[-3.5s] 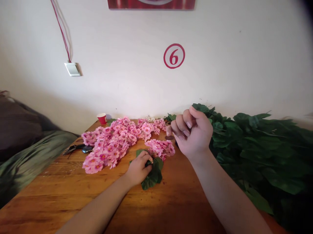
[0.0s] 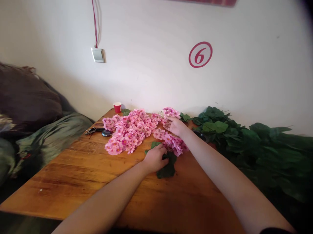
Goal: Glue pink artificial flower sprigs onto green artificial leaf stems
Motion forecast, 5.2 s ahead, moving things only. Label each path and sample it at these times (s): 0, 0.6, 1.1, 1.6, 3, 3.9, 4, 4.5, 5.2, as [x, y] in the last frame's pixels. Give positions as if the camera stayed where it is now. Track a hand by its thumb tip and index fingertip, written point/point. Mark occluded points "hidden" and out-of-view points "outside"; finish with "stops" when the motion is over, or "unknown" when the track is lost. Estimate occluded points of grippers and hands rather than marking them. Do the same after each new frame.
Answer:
green artificial leaf stem: [166, 164] [167, 159] [168, 157] [169, 154] [170, 154] [167, 153] [167, 153] [171, 153] [171, 153]
pink artificial flower sprig: [170, 115] [191, 141] [187, 144] [187, 143] [184, 146] [182, 147] [182, 147] [193, 142] [193, 143]
left hand: [167, 160]/[165, 158] [167, 151]/[163, 151] unknown
right hand: [165, 117]/[167, 118] [183, 143]/[184, 147] [176, 148]/[176, 151] [174, 150]/[174, 150] [175, 156]/[173, 150] [174, 152]/[173, 152] [173, 152]/[173, 152] [181, 143]/[178, 147] [177, 151]/[178, 147]

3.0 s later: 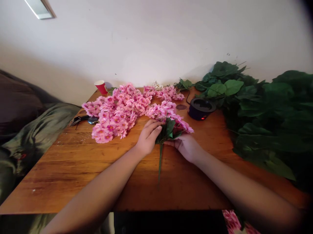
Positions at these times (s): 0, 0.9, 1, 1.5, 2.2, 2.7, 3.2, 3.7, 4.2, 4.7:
pink artificial flower sprig: [180, 124] [176, 124] [177, 124] [189, 117] [190, 117] [196, 117] [180, 127] [183, 121] [184, 122] [187, 124]
left hand: [160, 128]/[166, 125] [165, 135]/[165, 137] [166, 135]/[166, 137] [167, 137]/[166, 133] [169, 137]/[166, 134] [167, 134]/[164, 131] [168, 135]/[167, 129] [171, 145]/[171, 139] [170, 139]/[169, 139] [165, 131]/[164, 126]
right hand: [170, 136]/[168, 128] [170, 130]/[169, 130] [169, 130]/[170, 130] [178, 119]/[175, 123] [174, 129]/[175, 123] [180, 126]/[180, 123] [175, 133]/[174, 132] [173, 128]/[173, 131] [171, 129]/[170, 130] [174, 129]/[172, 126]

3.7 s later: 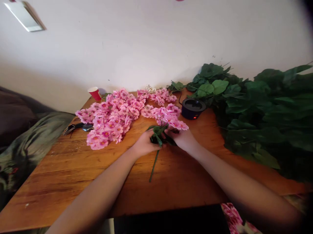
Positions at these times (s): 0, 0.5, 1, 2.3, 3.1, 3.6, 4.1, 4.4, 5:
green artificial leaf stem: [159, 136] [157, 136] [158, 131] [154, 129] [156, 132] [157, 133] [154, 135] [155, 137] [154, 138]
pink artificial flower sprig: [175, 122] [176, 123] [179, 125] [175, 131] [179, 127] [176, 129] [172, 132] [173, 130] [170, 132]
left hand: [165, 146]/[165, 140] [164, 140]/[163, 140] [159, 132]/[158, 128] [157, 133]/[157, 131] [163, 133]/[162, 128] [164, 135]/[163, 129] [164, 138]/[164, 133] [165, 138]/[165, 131] [165, 136]/[165, 133]

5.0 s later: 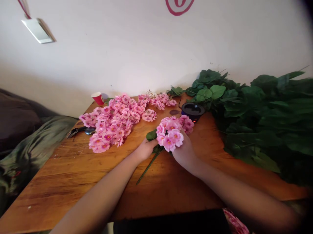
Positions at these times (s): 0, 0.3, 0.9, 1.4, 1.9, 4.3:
green artificial leaf stem: [155, 142] [155, 142] [156, 143] [161, 148] [161, 139] [155, 150]
pink artificial flower sprig: [170, 135] [170, 134] [171, 132] [172, 134] [187, 126] [174, 133]
right hand: [167, 139]/[166, 135] [168, 138]/[165, 131] [169, 135]/[166, 130] [168, 135]/[168, 129] [173, 128]/[173, 133] [161, 140]/[158, 140]

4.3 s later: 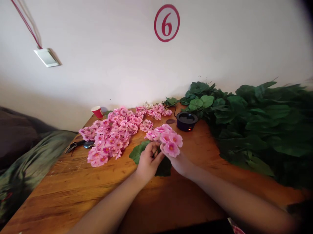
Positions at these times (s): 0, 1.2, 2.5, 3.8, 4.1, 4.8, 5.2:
green artificial leaf stem: [153, 160] [152, 159] [146, 155] [146, 155] [146, 155] [142, 154] [141, 155]
pink artificial flower sprig: [170, 142] [170, 145] [169, 147] [172, 149] [174, 149] [167, 156] [164, 153]
left hand: [163, 151]/[161, 148] [163, 152]/[158, 157] [167, 155]/[159, 153] [167, 152]/[161, 158] [162, 150]/[156, 155] [169, 160]/[158, 154] [165, 152]/[155, 153]
right hand: [158, 150]/[156, 150] [164, 163]/[159, 137] [165, 138]/[161, 141] [169, 139]/[170, 140] [170, 138]/[170, 139] [163, 146]/[166, 149] [169, 139]/[163, 142]

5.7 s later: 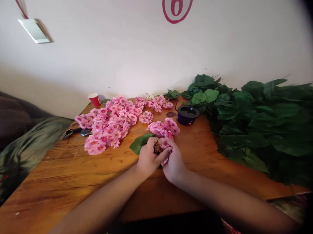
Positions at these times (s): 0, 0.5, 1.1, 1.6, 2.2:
left hand: [169, 150]/[160, 145] [171, 149]/[169, 147] [172, 155]/[166, 143] [170, 150]/[164, 139] [165, 146]/[162, 145]

